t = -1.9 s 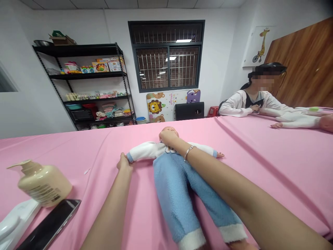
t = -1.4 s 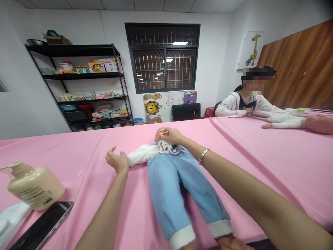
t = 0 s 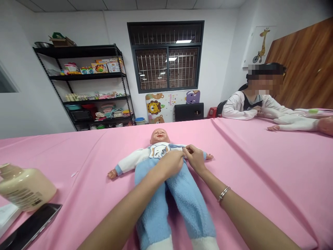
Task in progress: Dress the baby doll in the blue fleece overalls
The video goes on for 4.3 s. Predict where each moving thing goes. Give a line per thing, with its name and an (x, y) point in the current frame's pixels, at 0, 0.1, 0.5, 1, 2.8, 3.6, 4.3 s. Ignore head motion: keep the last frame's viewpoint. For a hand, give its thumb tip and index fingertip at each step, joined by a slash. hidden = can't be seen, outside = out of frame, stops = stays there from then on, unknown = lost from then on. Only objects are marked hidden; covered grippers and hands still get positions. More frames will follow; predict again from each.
left hand: (180, 157)/(185, 158) (181, 157)/(184, 160) (175, 155)/(175, 151) (173, 149)/(177, 145) (175, 138)/(161, 124) (151, 160)/(147, 165) (144, 151)/(145, 159)
right hand: (184, 148)/(185, 153) (184, 149)/(185, 151) (196, 157)/(200, 150) (196, 143)/(215, 132) (175, 153)/(175, 149) (181, 152)/(185, 161) (184, 148)/(186, 154)

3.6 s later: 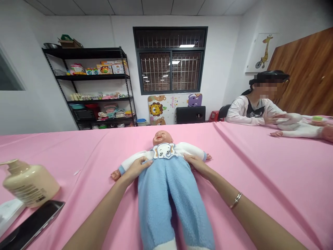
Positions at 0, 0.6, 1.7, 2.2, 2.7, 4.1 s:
baby doll in white top: (164, 163) (167, 161) (169, 157) (168, 158) (167, 162) (164, 162)
blue fleece overalls: (168, 186) (171, 185) (171, 176) (169, 179) (169, 185) (165, 183)
left hand: (154, 161)/(149, 165) (147, 151)/(148, 159) unknown
right hand: (184, 154)/(188, 162) (187, 150)/(188, 155) (182, 152)/(174, 157) (189, 147)/(184, 151) (185, 154)/(186, 162) (181, 157)/(184, 162)

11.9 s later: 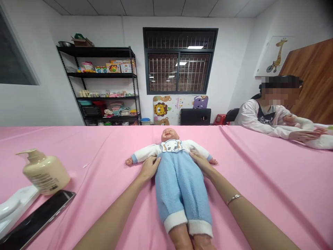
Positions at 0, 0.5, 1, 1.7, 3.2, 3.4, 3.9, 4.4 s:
blue fleece overalls: (179, 179) (177, 176) (177, 176) (177, 176) (174, 170) stops
left hand: (160, 156)/(161, 160) (156, 154)/(154, 158) (159, 158)/(159, 155) (159, 158)/(157, 160) (163, 157)/(159, 150) (156, 151)/(160, 152) (159, 157)/(161, 156) (164, 163)/(163, 151)
right hand: (188, 152)/(186, 155) (192, 154)/(197, 159) (193, 154)/(195, 160) (192, 155)/(196, 160) (190, 151)/(186, 150) (190, 154)/(189, 156) (194, 152)/(195, 151) (190, 153)/(189, 155)

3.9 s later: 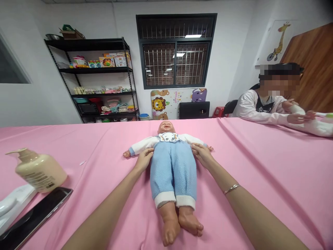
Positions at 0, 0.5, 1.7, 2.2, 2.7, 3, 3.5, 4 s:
blue fleece overalls: (173, 165) (173, 165) (174, 173) (175, 172) stops
left hand: (155, 153)/(157, 151) (161, 158)/(159, 147) (154, 152)/(152, 150) (157, 152)/(157, 154) (155, 155)/(152, 156) (149, 151)/(147, 152) (152, 153)/(152, 154) (151, 152)/(151, 149)
right hand: (190, 146)/(192, 145) (187, 147)/(185, 149) (190, 145)/(193, 151) (191, 143)/(189, 144) unknown

